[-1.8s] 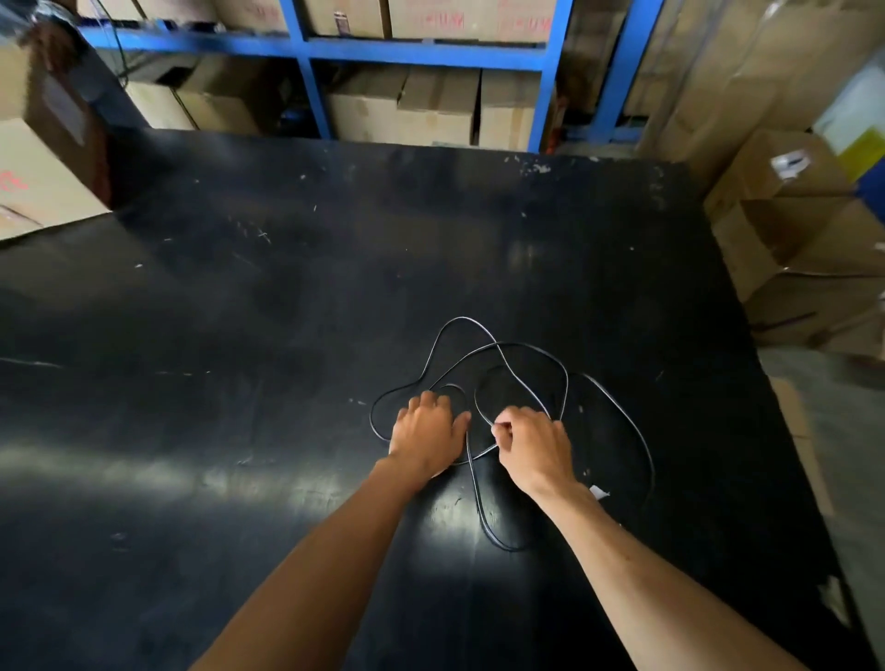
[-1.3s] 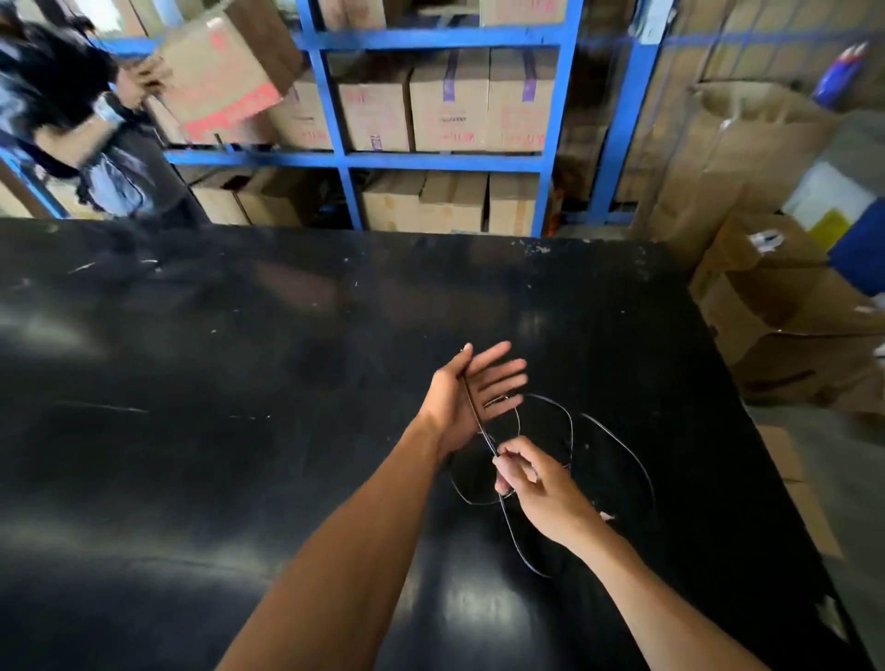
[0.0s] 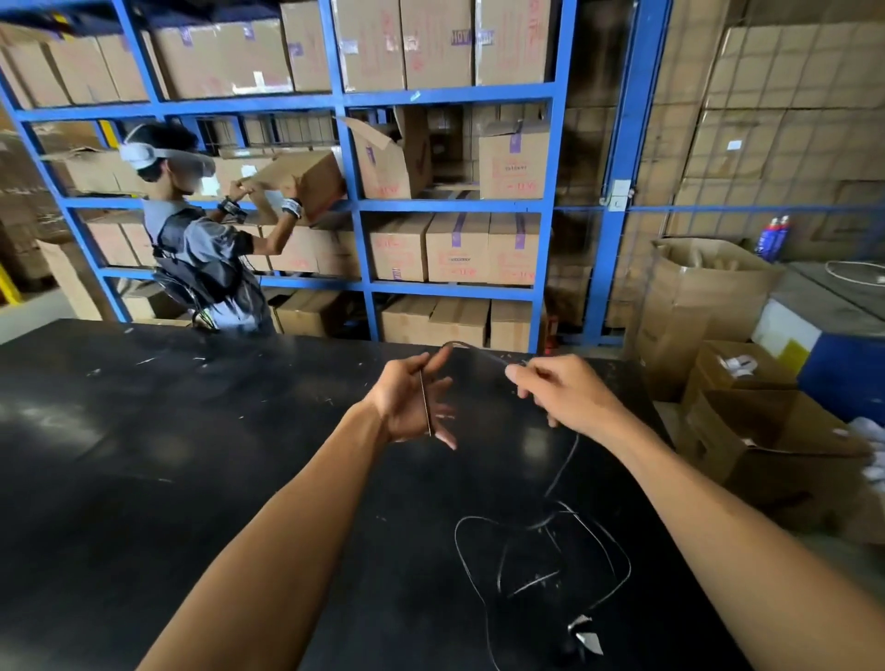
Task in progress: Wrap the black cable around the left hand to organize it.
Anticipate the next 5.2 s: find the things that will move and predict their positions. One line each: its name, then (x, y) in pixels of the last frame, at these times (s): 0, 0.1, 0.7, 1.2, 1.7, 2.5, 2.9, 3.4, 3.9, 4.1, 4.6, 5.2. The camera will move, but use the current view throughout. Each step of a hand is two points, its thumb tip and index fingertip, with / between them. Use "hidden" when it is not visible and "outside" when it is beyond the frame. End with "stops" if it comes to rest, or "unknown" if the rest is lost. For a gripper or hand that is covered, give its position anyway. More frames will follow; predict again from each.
black cable: (532, 519) (528, 515) (478, 421) (453, 360) (477, 362) (474, 319) (481, 409) (449, 361) (474, 335) (491, 413) (469, 351) (481, 371)
left hand: (435, 356)/(467, 351) (423, 337)/(456, 323) (478, 373)/(515, 385) (443, 314)/(473, 308) (476, 309)/(516, 304) (451, 278)/(481, 263) (495, 355)/(535, 371) (443, 321)/(437, 340) (460, 289)/(502, 276) (497, 359)/(539, 373) (451, 311)/(453, 325) (485, 322)/(524, 331)
right hand: (509, 367)/(518, 396) (516, 381)/(505, 417) (486, 412)/(514, 415) (488, 359)/(474, 356) (503, 395)/(504, 424) (503, 409)/(481, 427) (495, 397)/(499, 407) (506, 344)/(496, 353) (499, 396)/(496, 431) (508, 403)/(525, 404) (507, 350)/(498, 358) (486, 401)/(523, 419)

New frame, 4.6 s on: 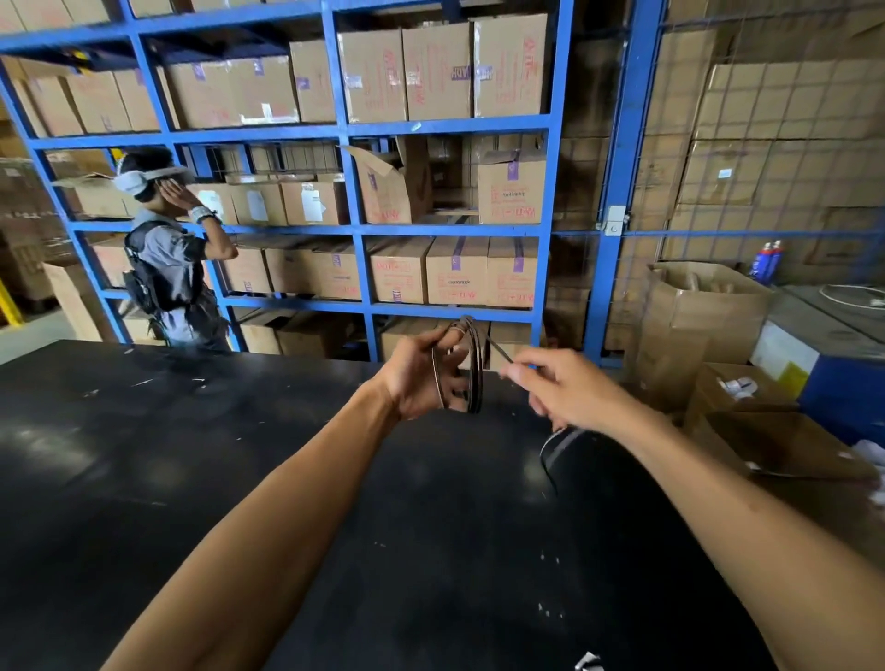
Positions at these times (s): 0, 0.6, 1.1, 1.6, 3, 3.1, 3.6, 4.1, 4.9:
black cable: (470, 369) (482, 389) (464, 382) (469, 314) (422, 333) (451, 359) (467, 379) (475, 387) (466, 339)
left hand: (452, 330)/(454, 344) (485, 341)/(524, 350) (461, 344)/(449, 364) (439, 285)/(454, 290) (464, 329)/(448, 335) (488, 374)/(464, 374) (496, 392)/(487, 389) (456, 402)/(462, 389) (456, 300)/(478, 325)
right hand: (508, 369)/(499, 376) (487, 420)/(524, 439) (501, 371)/(518, 380) (479, 427)/(472, 425) (516, 406)/(511, 396) (516, 394)/(512, 386) (520, 379)/(517, 367) (528, 424)/(516, 407) (497, 413)/(481, 384)

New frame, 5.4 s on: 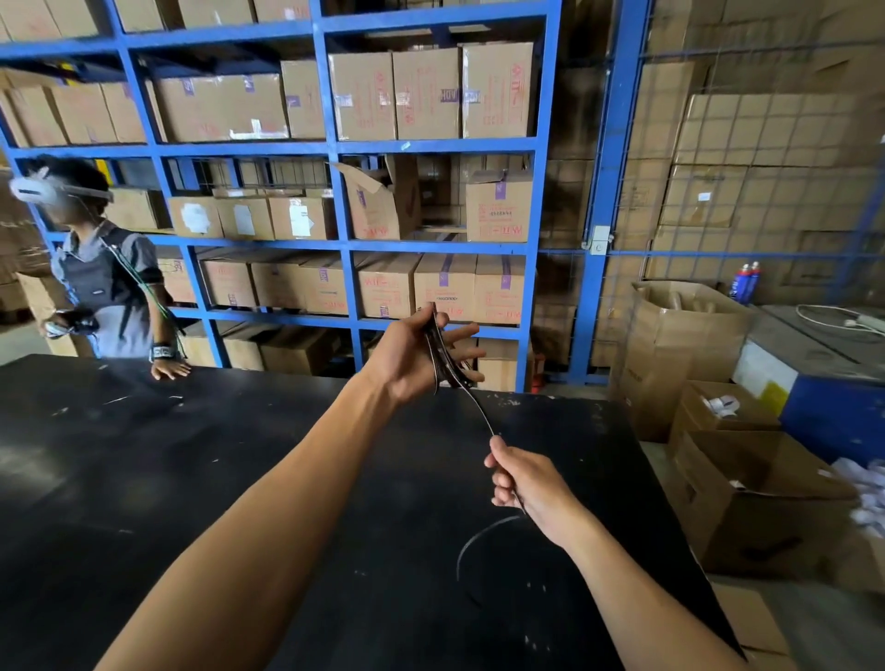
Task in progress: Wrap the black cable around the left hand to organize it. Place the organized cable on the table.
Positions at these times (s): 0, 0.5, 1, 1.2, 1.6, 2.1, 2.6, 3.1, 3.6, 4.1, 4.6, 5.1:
black cable: (442, 356) (457, 427) (456, 457) (453, 434) (438, 369) (450, 474) (454, 392) (464, 389) (456, 415) (469, 451) (493, 494) (522, 559)
left hand: (440, 309)/(447, 332) (481, 389)/(469, 428) (489, 421)/(506, 452) (471, 394)/(493, 407) (431, 331)/(457, 326) (484, 426)/(513, 441) (438, 353)/(466, 366) (429, 357)/(430, 384) (422, 378)/(428, 417) (437, 407)/(456, 439) (490, 534)/(489, 497) (509, 555)/(507, 564)
right hand: (488, 440)/(485, 468) (504, 415)/(524, 418) (504, 402)/(527, 405) (501, 382)/(502, 394) (484, 441)/(464, 441) (513, 411)/(529, 412) (482, 421)/(476, 406) (493, 425)/(485, 431) (485, 425)/(477, 432) (482, 466)/(480, 478) (502, 492)/(503, 491) (543, 550)/(542, 569)

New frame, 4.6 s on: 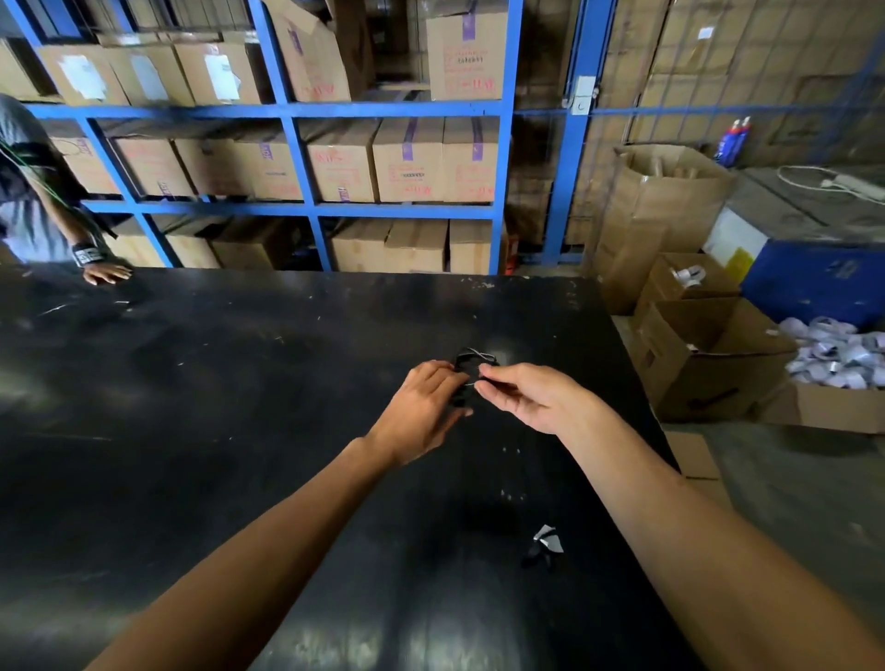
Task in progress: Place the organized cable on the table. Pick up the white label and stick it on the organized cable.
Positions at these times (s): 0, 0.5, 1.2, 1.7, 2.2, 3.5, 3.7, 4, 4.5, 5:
black cable: (469, 376) (498, 432) (502, 481) (491, 489) (503, 501) (497, 540) (494, 542) (493, 541) (495, 508) (486, 468)
white label with black backing: (552, 544) (552, 544) (549, 526) (546, 517) (553, 529) (525, 567) (530, 551) (538, 523) (554, 465) (507, 455)
white label with black backing: (543, 533) (543, 533) (540, 540) (543, 520) (549, 527) (517, 568) stops
left hand: (466, 414)/(465, 380) (485, 430)/(484, 438) (497, 473)/(491, 487) (487, 478)/(480, 494) (501, 488)/(498, 502) (498, 526)/(488, 545) (496, 528)/(488, 547) (497, 527)/(490, 544) (508, 492)/(495, 457) (496, 438)/(490, 444)
right hand: (478, 375)/(478, 374) (519, 422)/(517, 439) (551, 536)/(545, 530) (552, 524)/(540, 522) (557, 538)/(550, 520) (530, 573)/(538, 568) (536, 588)/(528, 582) (560, 601)/(539, 583) (561, 444)/(553, 440) (505, 417)/(495, 415)

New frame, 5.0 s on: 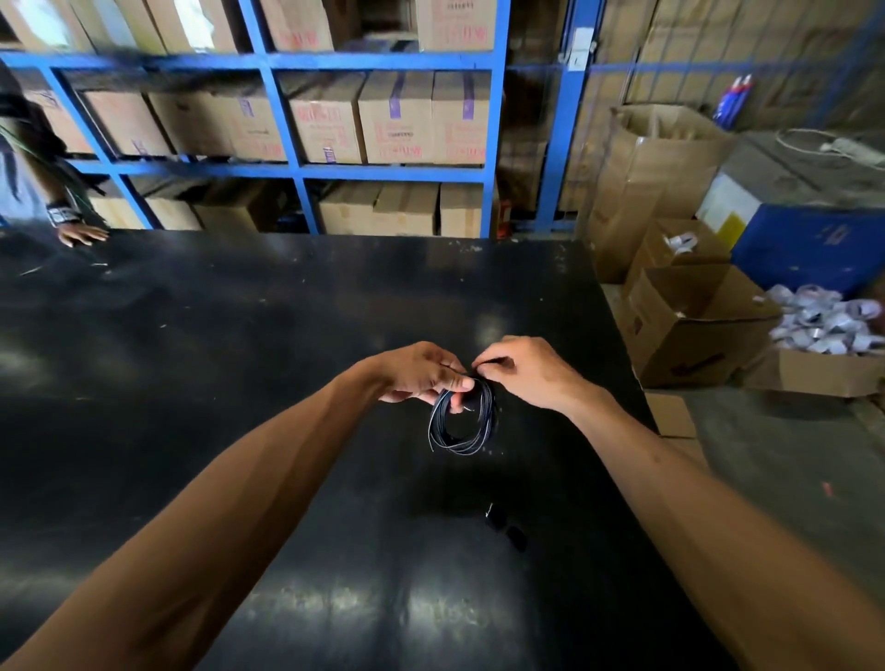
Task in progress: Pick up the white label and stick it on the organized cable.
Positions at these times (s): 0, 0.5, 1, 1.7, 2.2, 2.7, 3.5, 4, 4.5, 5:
black cable: (462, 416) (468, 397) (470, 385) (483, 318) (490, 327) (457, 368) (458, 466) (473, 457) (472, 441) (463, 438)
white label with black backing: (472, 392) (471, 370) (480, 337) (522, 299) (525, 336) (478, 392) (477, 493) (491, 492) (501, 464) (489, 468)
white label with black backing: (496, 517) (496, 517) (496, 517) (496, 517) (496, 517) (496, 517) (513, 464) (487, 429) (469, 415) (466, 405)
left hand: (472, 387)/(466, 394) (470, 347)/(461, 366) (471, 336)/(470, 355) (459, 299)/(472, 309) (468, 301)/(482, 297) (438, 343)/(445, 343) (442, 440)/(443, 440) (458, 423)/(461, 424) (454, 407)/(456, 407) (449, 401)/(453, 403)
right hand: (482, 368)/(472, 366) (471, 386)/(485, 352) (484, 332)/(484, 313) (524, 301)/(526, 285) (519, 300)/(514, 281) (491, 377)/(495, 354) (531, 466)/(526, 467) (498, 415)/(491, 412) (478, 405)/(466, 403) (475, 395)/(472, 393)

